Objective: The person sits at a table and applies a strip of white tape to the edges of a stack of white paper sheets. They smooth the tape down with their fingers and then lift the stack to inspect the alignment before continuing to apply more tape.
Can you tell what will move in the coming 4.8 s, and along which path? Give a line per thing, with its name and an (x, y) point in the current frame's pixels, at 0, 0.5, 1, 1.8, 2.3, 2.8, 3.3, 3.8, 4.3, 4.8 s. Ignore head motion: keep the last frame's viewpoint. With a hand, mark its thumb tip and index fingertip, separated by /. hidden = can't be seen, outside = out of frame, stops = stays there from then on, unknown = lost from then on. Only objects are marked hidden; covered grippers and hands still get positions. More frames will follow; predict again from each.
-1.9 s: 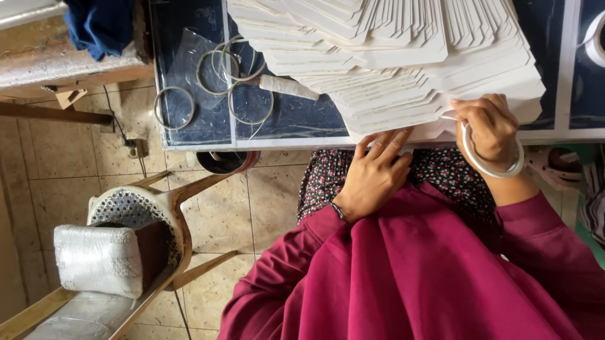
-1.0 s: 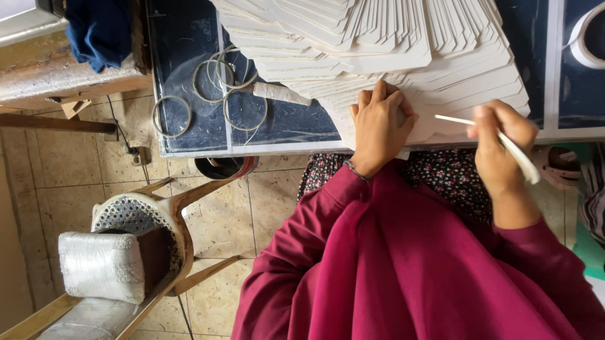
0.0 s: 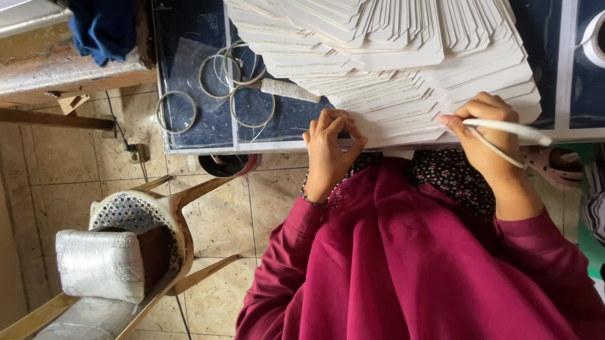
thin white tape roll: (509, 129) (503, 130) (494, 150) (495, 167) (449, 138) (442, 131) (511, 129) (520, 128) (496, 155) (512, 149)
empty cardboard tape core ring: (497, 148) (490, 157) hidden hidden (448, 153) (437, 157) (491, 153) (519, 148) hidden hidden
left hand: (366, 141)/(357, 139) (417, 152)/(431, 129) (412, 169)/(411, 163) (434, 118)/(422, 112) (347, 131)/(346, 133) (364, 143)/(354, 138) (368, 140)/(367, 140) (401, 126)/(406, 117) (417, 168)/(420, 153) (428, 116)/(426, 110)
right hand: (438, 117)/(456, 125) (438, 122)/(460, 128) (464, 102)/(464, 119) (466, 123)/(471, 135) (391, 131)/(395, 141) (387, 130)/(399, 140) (433, 125)/(462, 131) (463, 115)/(476, 111) (460, 104)/(469, 126) (468, 105)/(461, 102)

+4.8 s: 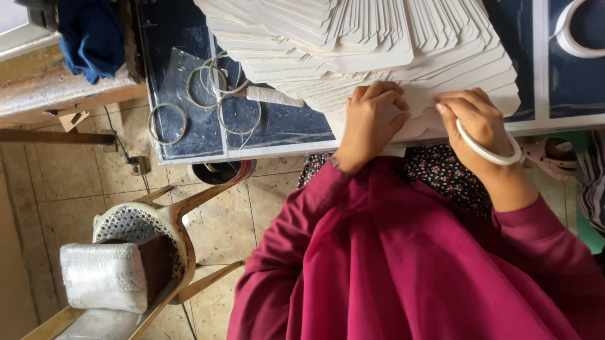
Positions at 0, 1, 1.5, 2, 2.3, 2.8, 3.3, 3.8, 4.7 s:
thin white tape roll: (488, 144) (429, 131) (485, 138) (477, 141) (500, 129) (494, 157) (525, 144) (429, 149) (476, 158)
empty cardboard tape core ring: hidden (424, 151) (482, 147) hidden hidden hidden (524, 150) (427, 156) hidden
left hand: (407, 116)/(404, 109) (339, 141)/(334, 141) (349, 144)/(341, 142) (405, 158)/(407, 134) (369, 126)/(377, 125) (415, 129)/(407, 126) (414, 126)/(406, 126) (344, 148)/(340, 144) (395, 155)/(403, 139)
right hand: (443, 103)/(437, 101) (369, 132)/(377, 143) (424, 116)/(440, 125) (418, 127)/(440, 124) (433, 124)/(451, 112) (450, 115)/(445, 109) (464, 114)/(459, 132) (372, 135)/(383, 153) (416, 134)/(446, 136)

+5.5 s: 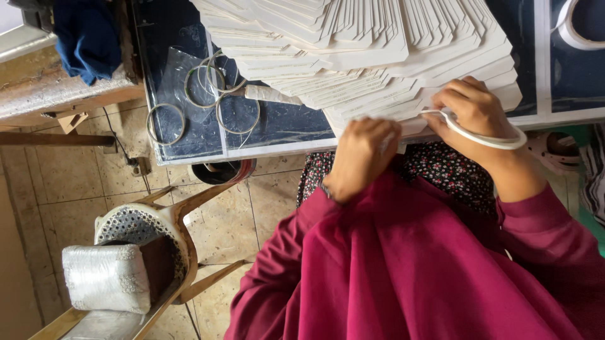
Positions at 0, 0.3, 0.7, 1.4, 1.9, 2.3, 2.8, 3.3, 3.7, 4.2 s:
thin white tape roll: (486, 133) (489, 154) (501, 130) (448, 123) (375, 110) (398, 121) (403, 124) stops
empty cardboard tape core ring: hidden hidden (488, 136) (474, 160) (518, 146) (468, 162) stops
left hand: (397, 133)/(399, 134) (414, 115)/(402, 111) (412, 111)/(403, 107) (421, 130)/(418, 129) (372, 114)/(369, 116) (414, 140)/(421, 134) (423, 142)/(424, 139) (418, 141)/(420, 140) stops
right hand: (424, 113)/(439, 111) (444, 104)/(447, 100) (504, 89)/(446, 85) (424, 141)/(405, 136) (457, 193)/(478, 179) (425, 228)/(445, 202) (404, 208)/(430, 195) (406, 207)/(431, 194) (406, 212)/(431, 197) (404, 212)/(430, 199)

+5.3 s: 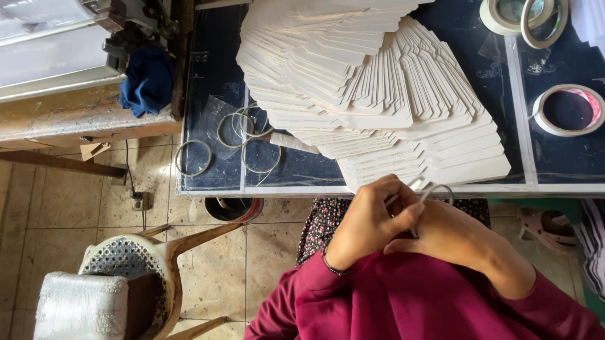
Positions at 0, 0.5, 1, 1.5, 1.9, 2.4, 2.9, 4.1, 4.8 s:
thin white tape roll: (406, 191) (223, 103) (404, 196) (469, 209) (453, 214) (457, 204) (415, 200) (472, 210) (475, 201)
empty cardboard tape core ring: (434, 203) (225, 110) (240, 125) stops
left hand: (418, 207)/(413, 208) (238, 115)/(238, 120) (419, 197)/(420, 174) (413, 204)/(411, 204) (429, 215)/(435, 204) (341, 178)/(348, 174) (341, 197)/(347, 194) (380, 206)/(394, 186) (397, 211)/(391, 212)
right hand: (385, 243)/(397, 222) (482, 168)/(476, 176) (442, 210)/(403, 163) (431, 194)/(406, 182) (427, 209)/(406, 158) (406, 182)/(409, 199) (367, 182)/(377, 195) (417, 183)/(445, 188) (442, 162)/(438, 168)

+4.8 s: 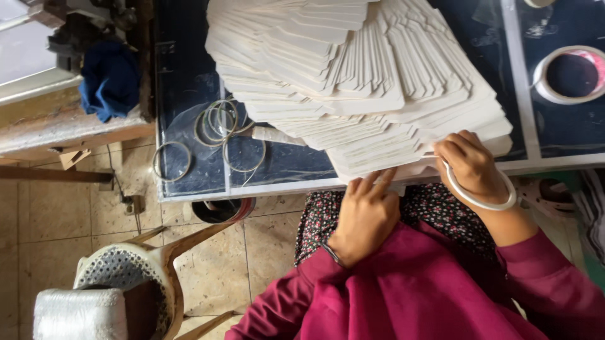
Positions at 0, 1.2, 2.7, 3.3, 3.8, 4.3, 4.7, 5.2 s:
thin white tape roll: (479, 187) (426, 194) (472, 188) (480, 208) (421, 193) (483, 188) (476, 193) (466, 184)
left hand: (396, 203)/(389, 205) (342, 177)/(339, 174) (398, 201)/(396, 199) (414, 162)/(404, 157) (340, 177)/(337, 174) (357, 182)/(347, 179) (409, 190)/(414, 172) (400, 201)/(396, 203)
right hand: (442, 147)/(438, 154) (373, 171)/(382, 182) (435, 143)/(440, 160) (454, 169)/(452, 182) (371, 170)/(382, 185) (427, 162)/(444, 171) (423, 171)/(441, 172) (435, 141)/(433, 151)

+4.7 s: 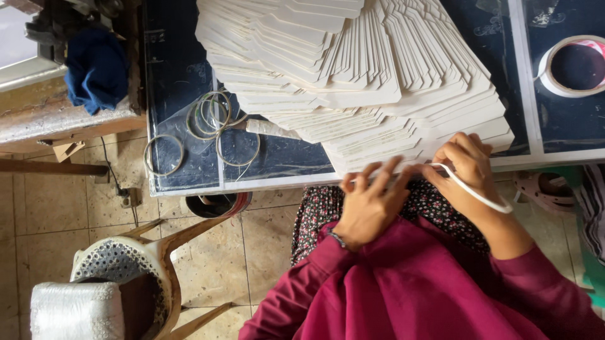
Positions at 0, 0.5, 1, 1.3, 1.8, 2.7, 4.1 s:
thin white tape roll: (475, 190) (466, 181) (478, 195) (486, 193) (420, 189) (486, 192) (482, 191)
left hand: (406, 186)/(411, 168) (396, 198)/(392, 200) (409, 154)/(400, 150) (405, 153)/(397, 149) (348, 181)/(342, 176) (406, 201)/(416, 185) (411, 155)/(402, 150)
right hand: (421, 166)/(440, 168) (433, 136)/(431, 146) (446, 151)/(447, 157) (451, 146)/(446, 172) (367, 165)/(379, 181) (440, 162)/(448, 162) (443, 146)/(435, 136)

